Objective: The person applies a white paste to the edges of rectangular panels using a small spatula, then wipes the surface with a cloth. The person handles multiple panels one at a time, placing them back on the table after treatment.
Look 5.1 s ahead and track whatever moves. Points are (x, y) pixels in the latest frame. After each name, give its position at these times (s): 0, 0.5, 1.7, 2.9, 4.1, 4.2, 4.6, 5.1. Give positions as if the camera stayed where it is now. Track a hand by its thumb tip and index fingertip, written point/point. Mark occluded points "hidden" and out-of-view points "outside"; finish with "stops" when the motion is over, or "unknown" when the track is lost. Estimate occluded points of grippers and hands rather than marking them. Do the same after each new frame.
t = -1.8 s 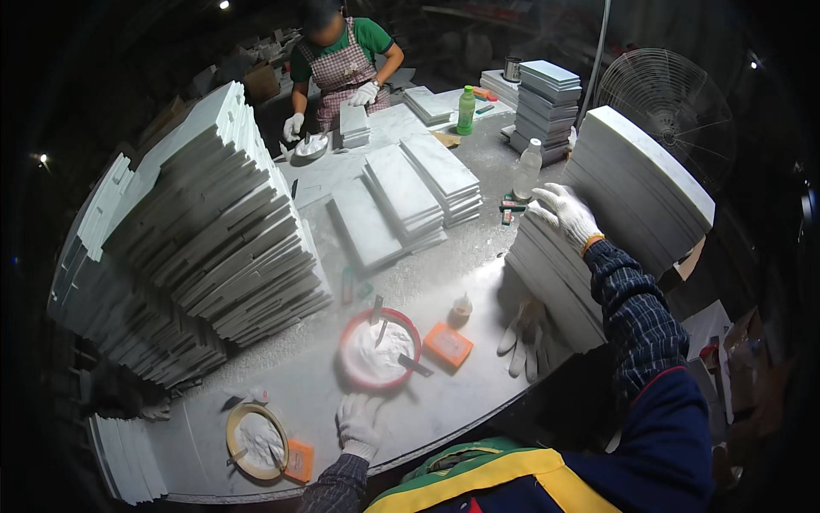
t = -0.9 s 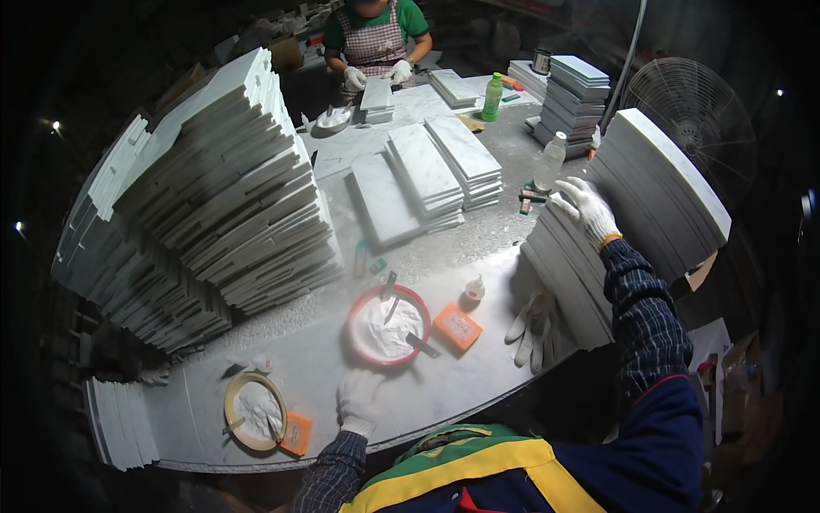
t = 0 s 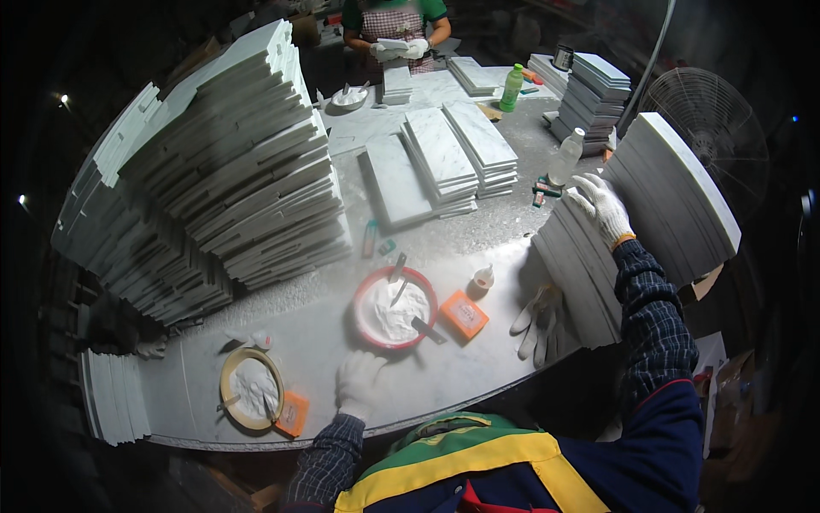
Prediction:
white rectangular marble tile: (479, 133) (479, 133) (457, 133) (387, 400) (387, 389) (385, 395) (383, 394) (384, 388)
left hand: (386, 374)/(383, 363) (388, 373)/(385, 363) (383, 371)/(381, 366) (358, 389)/(368, 387) (353, 395)/(365, 385) (350, 399)/(363, 386) (356, 402)/(366, 385) (349, 390)/(360, 377)
right hand: (572, 196)/(577, 180) (543, 173)/(552, 154) (460, 169)/(483, 137) (444, 362)/(433, 338) (457, 404)/(458, 379) (452, 404)/(464, 351) (435, 392)/(451, 372) (434, 372)/(452, 371)

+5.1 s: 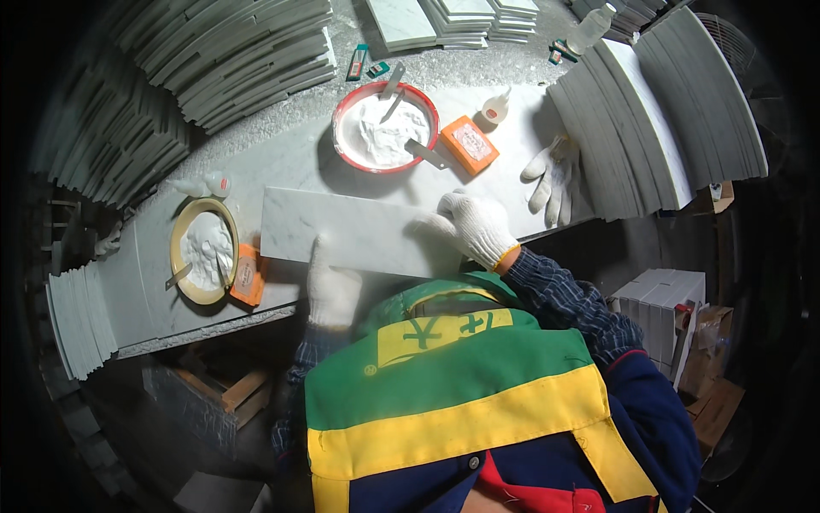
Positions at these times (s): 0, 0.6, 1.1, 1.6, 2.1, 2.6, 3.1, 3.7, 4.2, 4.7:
white rectangular marble tile: (364, 233) (361, 227) (363, 225) (352, 223) (347, 222) (340, 212) (333, 199) stops
flat metal scraper blade: (425, 154) (425, 154) (425, 146) (429, 139) (431, 142) (432, 141) (422, 139) (410, 165) (407, 156) (419, 138)
left hand: (319, 239)/(335, 224) (319, 227)/(338, 216) (323, 231)/(341, 221) (315, 223)/(333, 211) (289, 224)/(314, 204) (322, 217)/(337, 203) (313, 205)/(326, 190) (321, 204)/(330, 192) stops
right hand: (427, 217)/(447, 219) (479, 162)/(472, 156) (433, 153)/(432, 143) (453, 147)/(445, 137) (457, 155)/(450, 144) (458, 153)/(453, 141) (449, 147)/(442, 141) (447, 175)/(439, 169) (447, 176)/(437, 161) (447, 148)/(441, 139)

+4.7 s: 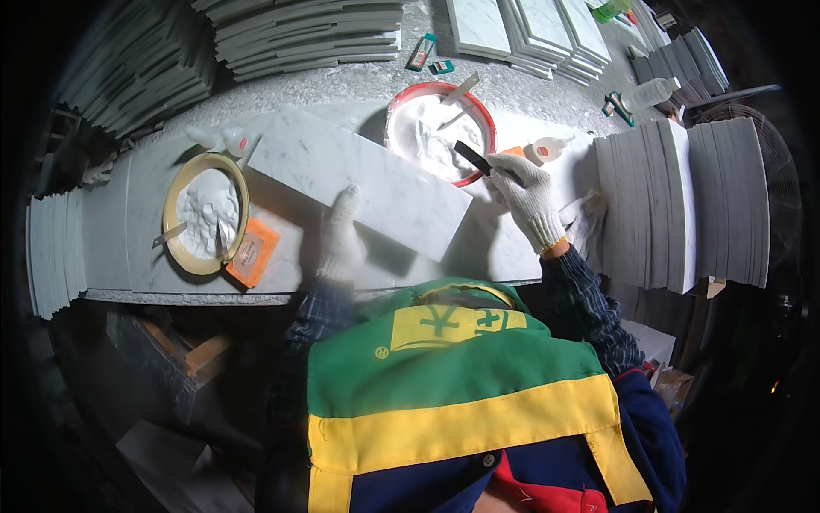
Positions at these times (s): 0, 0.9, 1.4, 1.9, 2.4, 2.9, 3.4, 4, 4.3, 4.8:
flat metal scraper blade: (474, 158) (454, 183) (471, 208) (456, 190) (457, 198) (453, 200) (452, 191) (457, 197) (444, 185) (478, 172)
right hand: (493, 173)/(487, 161) (481, 205)/(474, 187) (487, 232)/(481, 208) (463, 200)/(444, 180) (475, 215)/(460, 196) (490, 220)/(470, 201) (492, 214)/(471, 194) (497, 220)/(479, 202) (478, 206)/(462, 189) (508, 196)/(498, 182)

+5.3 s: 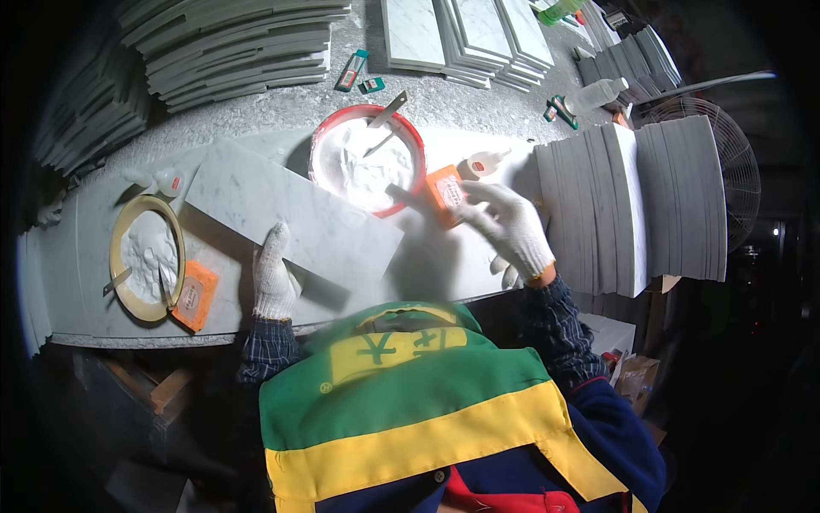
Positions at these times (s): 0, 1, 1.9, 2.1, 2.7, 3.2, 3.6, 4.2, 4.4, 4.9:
small glue squeeze bottle: (483, 164) (403, 253) (385, 238) (385, 237) (380, 232) (377, 229) (375, 225) (374, 223) (381, 223) (499, 176)
right hand: (462, 209)/(468, 192) (414, 273)/(406, 252) (408, 257)/(396, 251) (408, 254)/(395, 247) (408, 250)/(392, 242) (402, 249)/(390, 237) (399, 247)/(391, 232) (400, 246)/(389, 230) (406, 248)/(397, 225) (496, 180)/(499, 169)

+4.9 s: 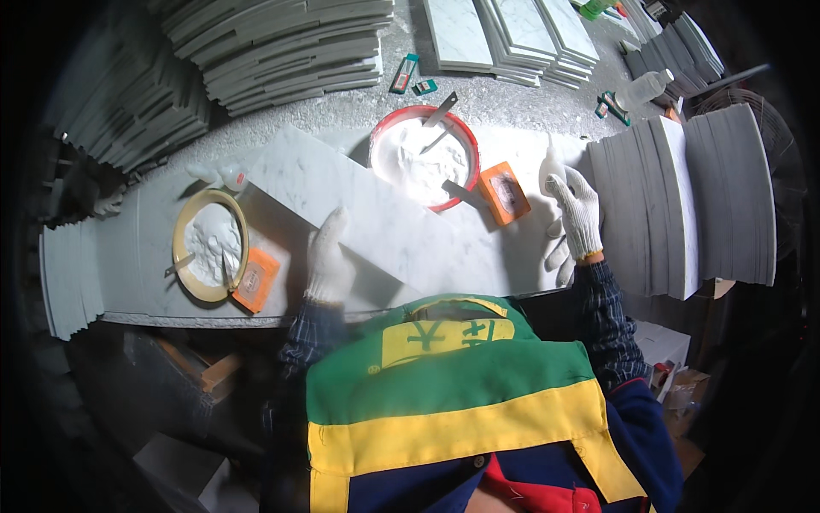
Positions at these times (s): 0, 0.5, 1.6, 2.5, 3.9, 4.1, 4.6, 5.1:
white rectangular marble tile: (348, 208) (350, 172) (342, 194) (352, 181) (354, 127) (329, 206) (357, 269) (359, 258)
flat metal scraper blade: (461, 194) (461, 194) (461, 194) (456, 178) (498, 199) (517, 218) (486, 283) (450, 268)
left hand: (334, 210)/(351, 203) (320, 148)/(326, 140) (323, 184)/(320, 163) (339, 175)/(333, 153) (361, 136)/(337, 113) (317, 209)/(291, 174) (335, 268)/(335, 252) (336, 265)/(317, 239)
right hand: (549, 177)/(553, 167) (541, 173)/(544, 159) (549, 177)/(560, 153) (470, 184)/(462, 178) (511, 228)/(510, 212) (521, 253)/(527, 217) (497, 304)/(493, 299) (477, 281)/(470, 263)

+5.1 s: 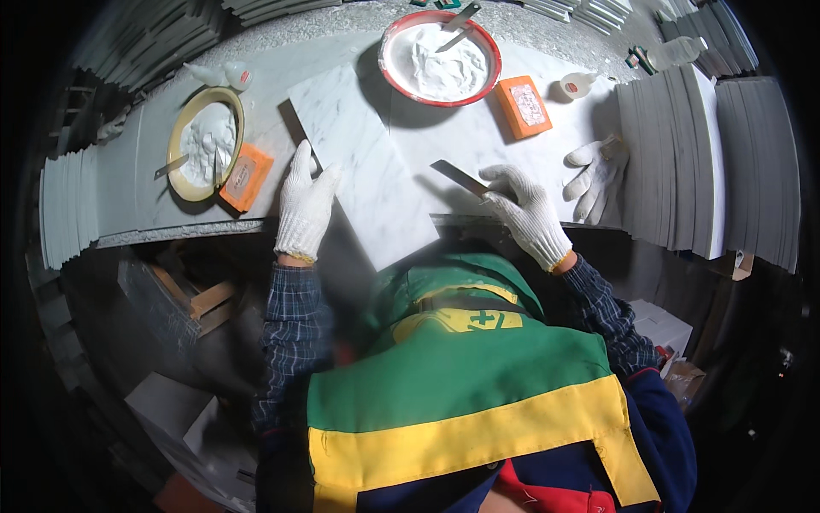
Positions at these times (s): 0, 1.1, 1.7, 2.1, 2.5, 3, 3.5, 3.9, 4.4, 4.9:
flat metal scraper blade: (460, 178) (389, 161) (395, 163) (398, 168) (405, 174) (394, 170) (404, 186) (400, 189) (394, 190) (393, 186)
left hand: (334, 167)/(318, 143) (381, 241)/(343, 172) (415, 231)/(369, 184) (416, 229)/(367, 186) (407, 220)/(375, 189) (412, 220)/(375, 184) (409, 223)/(361, 185) (410, 227)/(358, 186) (411, 231)/(359, 185) (415, 239)/(360, 188)
right hand: (488, 198)/(482, 178) (426, 170)/(401, 155) (427, 177)/(404, 162) (431, 182)/(409, 167) (435, 197)/(418, 174) (427, 188)/(406, 172) (432, 195)/(410, 185) (429, 196)/(407, 189) (420, 197)/(398, 192) (422, 198)/(399, 195)

